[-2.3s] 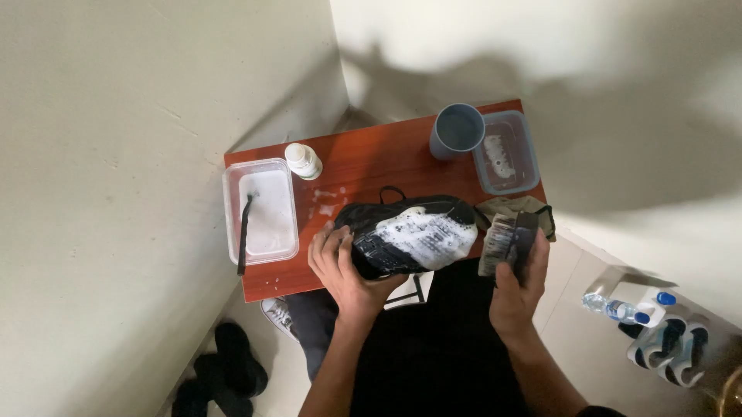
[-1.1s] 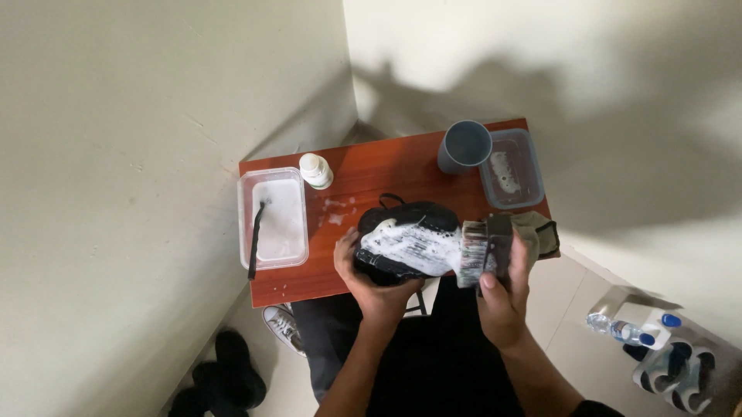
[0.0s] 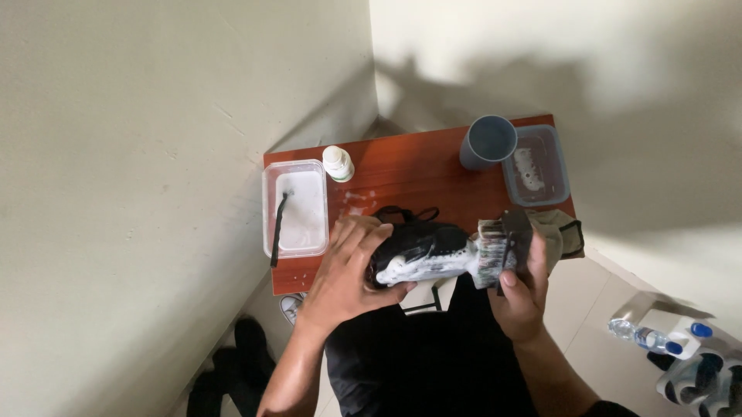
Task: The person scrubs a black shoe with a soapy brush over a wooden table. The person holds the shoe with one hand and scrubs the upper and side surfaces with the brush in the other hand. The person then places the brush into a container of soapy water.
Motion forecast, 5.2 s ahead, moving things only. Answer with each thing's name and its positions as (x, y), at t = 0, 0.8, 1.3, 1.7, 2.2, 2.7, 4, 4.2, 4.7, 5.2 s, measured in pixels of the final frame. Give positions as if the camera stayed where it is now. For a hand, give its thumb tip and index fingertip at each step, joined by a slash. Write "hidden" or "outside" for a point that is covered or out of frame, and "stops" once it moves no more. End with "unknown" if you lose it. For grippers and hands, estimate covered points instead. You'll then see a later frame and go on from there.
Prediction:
black shoe with soap foam: (420, 253) (409, 264) (408, 262) (417, 260) (410, 260) (408, 261) (406, 257) (413, 262) (415, 263) (400, 271)
dark block scrubbing brush: (503, 249) (480, 260) (451, 287) (450, 290) (447, 284) (450, 275) (449, 278) (449, 257) (458, 252) (458, 264)
left hand: (409, 281)/(392, 228) (426, 292)/(413, 253) (427, 282)/(401, 243) (425, 279)/(411, 244) (416, 282)/(399, 242) (425, 283)/(398, 245) (414, 279)/(395, 242) (433, 281)/(411, 244) (422, 285)/(409, 249) (421, 295)/(391, 255)
right hand: (507, 273)/(520, 222) (476, 289)/(499, 238) (452, 312)/(478, 278) (443, 314)/(476, 286) (441, 307)/(469, 281) (440, 301)/(471, 268) (440, 299)/(471, 270) (437, 289)/(476, 256) (447, 279)/(486, 246) (448, 286)/(483, 261)

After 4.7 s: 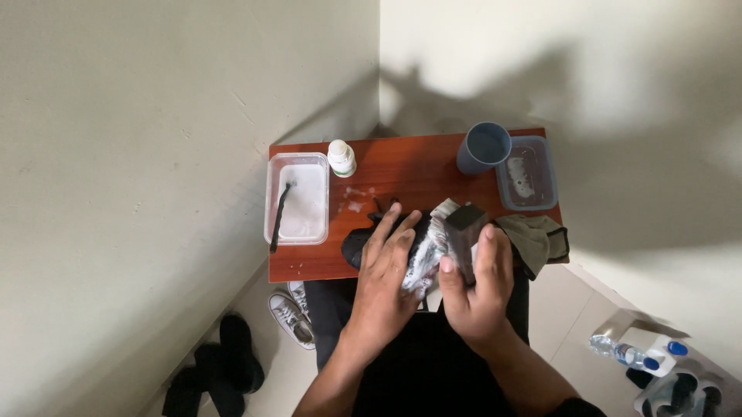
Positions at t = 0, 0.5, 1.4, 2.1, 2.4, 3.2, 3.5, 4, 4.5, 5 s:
black shoe with soap foam: (417, 247) (405, 249) (396, 244) (406, 248) (399, 242) (404, 250) (394, 249) stops
dark block scrubbing brush: (460, 235) (458, 250) (454, 258) (468, 246) (452, 256) (467, 241) (450, 260) (439, 263) stops
left hand: (422, 271)/(414, 230) (423, 276)/(399, 231) (410, 270)/(391, 221) (412, 275)/(404, 225) (397, 276)/(388, 218) (414, 286)/(403, 235) (400, 285)/(385, 231) (396, 281)/(384, 230) (405, 280)/(391, 232) (398, 281)/(384, 232)
right hand: (448, 261)/(487, 229) (448, 272)/(482, 245) (441, 277)/(477, 251) (452, 270)/(492, 237) (436, 275)/(469, 249) (452, 264)/(492, 237) (439, 279)/(470, 255) (431, 282)/(461, 257) stops

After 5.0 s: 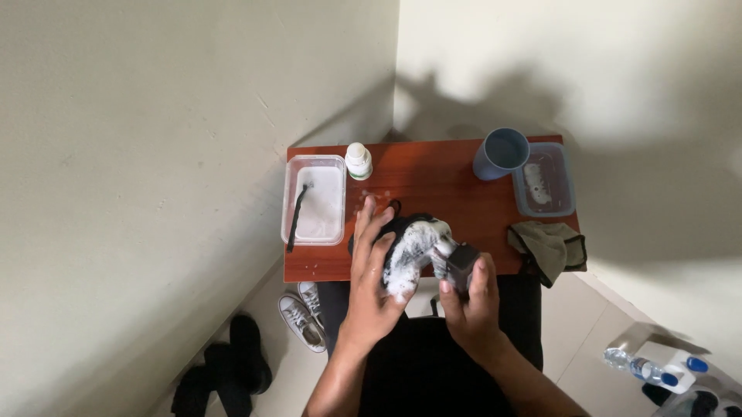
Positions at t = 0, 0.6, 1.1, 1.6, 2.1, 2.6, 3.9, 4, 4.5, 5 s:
black shoe with soap foam: (407, 249) (414, 251) (409, 250) (415, 255) (408, 249) (404, 248) (421, 244) (419, 244) (422, 241) (413, 237)
dark block scrubbing brush: (457, 265) (468, 262) (468, 266) (472, 277) (461, 275) (464, 260) (453, 245) (449, 248) (467, 238) (477, 239)
left hand: (414, 282)/(402, 233) (423, 286)/(410, 237) (419, 288)/(409, 241) (432, 286)/(413, 242) (421, 287)/(402, 238) (416, 283)/(398, 235) (440, 266)/(429, 227) (436, 261)/(426, 225) (437, 268)/(427, 221) (421, 275)/(416, 215)
right hand: (446, 283)/(479, 261) (453, 282)/(491, 244) (457, 289)/(491, 260) (460, 297)/(494, 271) (452, 296)/(484, 267) (451, 284)/(487, 253) (450, 268)/(474, 242) (446, 269)/(467, 244) (460, 263)/(485, 233) (464, 262)/(501, 228)

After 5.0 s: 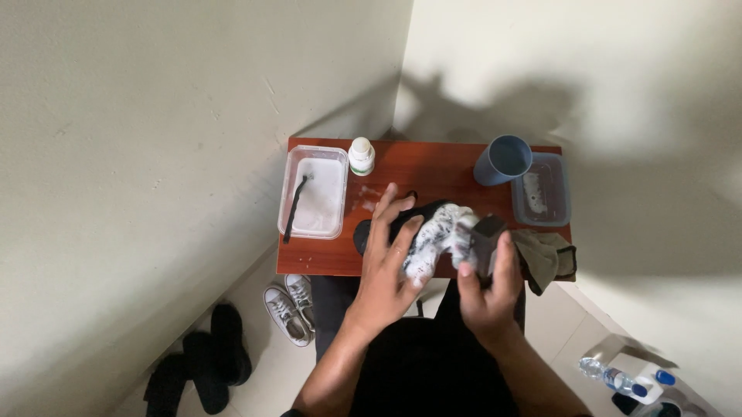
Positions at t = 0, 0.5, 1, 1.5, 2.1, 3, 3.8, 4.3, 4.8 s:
black shoe with soap foam: (422, 236) (427, 239) (430, 242) (427, 243) (427, 241) (429, 245) (429, 246) (435, 248) (434, 251)
dark block scrubbing brush: (480, 243) (493, 228) (485, 244) (484, 242) (468, 254) (476, 261) (467, 272) (487, 261) (495, 259)
left hand: (429, 274)/(426, 214) (426, 280)/(428, 218) (432, 285)/(433, 222) (436, 276)/(430, 229) (440, 276)/(430, 229) (448, 285)/(432, 235) (444, 285)/(431, 241) (449, 284)/(435, 243) (455, 276)/(437, 252)
right hand: (465, 265)/(505, 234) (482, 247)/(521, 200) (464, 266)/(513, 241) (466, 267)/(508, 239) (429, 287)/(462, 248) (454, 287)/(472, 250) (448, 303)/(466, 264) (467, 291)/(485, 252) (477, 289)/(493, 248)

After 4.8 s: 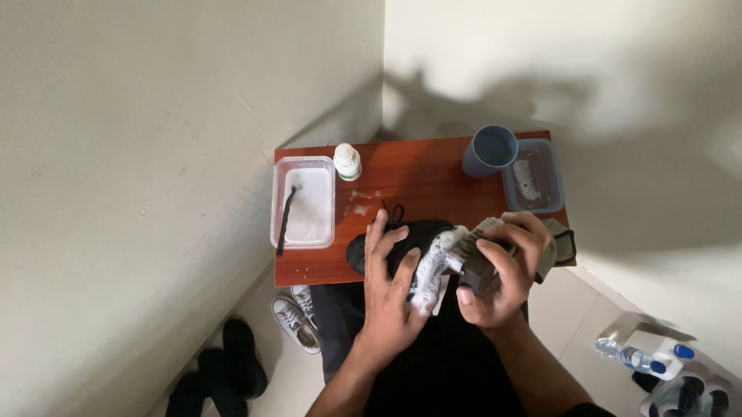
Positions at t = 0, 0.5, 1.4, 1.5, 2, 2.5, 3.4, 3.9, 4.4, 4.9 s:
black shoe with soap foam: (420, 254) (420, 252) (414, 250) (415, 250) (422, 252) (410, 247) (418, 251) (414, 254) (412, 251) (401, 245)
dark block scrubbing brush: (480, 257) (461, 277) (455, 274) (461, 269) (499, 253) (467, 253) (444, 285) (471, 254) (453, 273) (412, 287)
left hand: (443, 277)/(422, 255) (434, 293)/(423, 258) (427, 294)/(411, 250) (431, 292)/(413, 250) (430, 292)/(417, 256) (419, 277)/(403, 247) (420, 279)/(414, 252) (429, 289)/(412, 256) (427, 294)/(412, 249) (410, 270)/(397, 242)
right hand: (464, 290)/(477, 245) (443, 312)/(458, 268) (442, 306)/(452, 264) (446, 303)/(458, 262) (515, 292)/(509, 235) (479, 277)/(468, 238) (421, 316)/(440, 278) (447, 276)/(469, 242) (429, 293)/(453, 258) (389, 312)/(408, 281)

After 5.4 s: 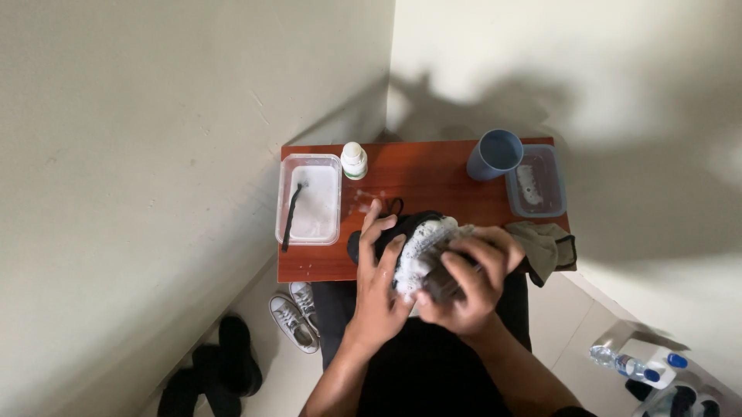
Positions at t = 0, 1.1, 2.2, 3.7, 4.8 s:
dark block scrubbing brush: (444, 270) (440, 268) (451, 259) (466, 247) (459, 248)
left hand: (418, 293)/(410, 239) (411, 271)/(398, 239) (423, 280)/(407, 231) (436, 280)/(419, 236) (422, 279)/(409, 239)
right hand: (420, 291)/(445, 260) (423, 289)/(440, 256) (431, 278)/(455, 247) (450, 264)/(469, 232) (443, 265)/(462, 237)

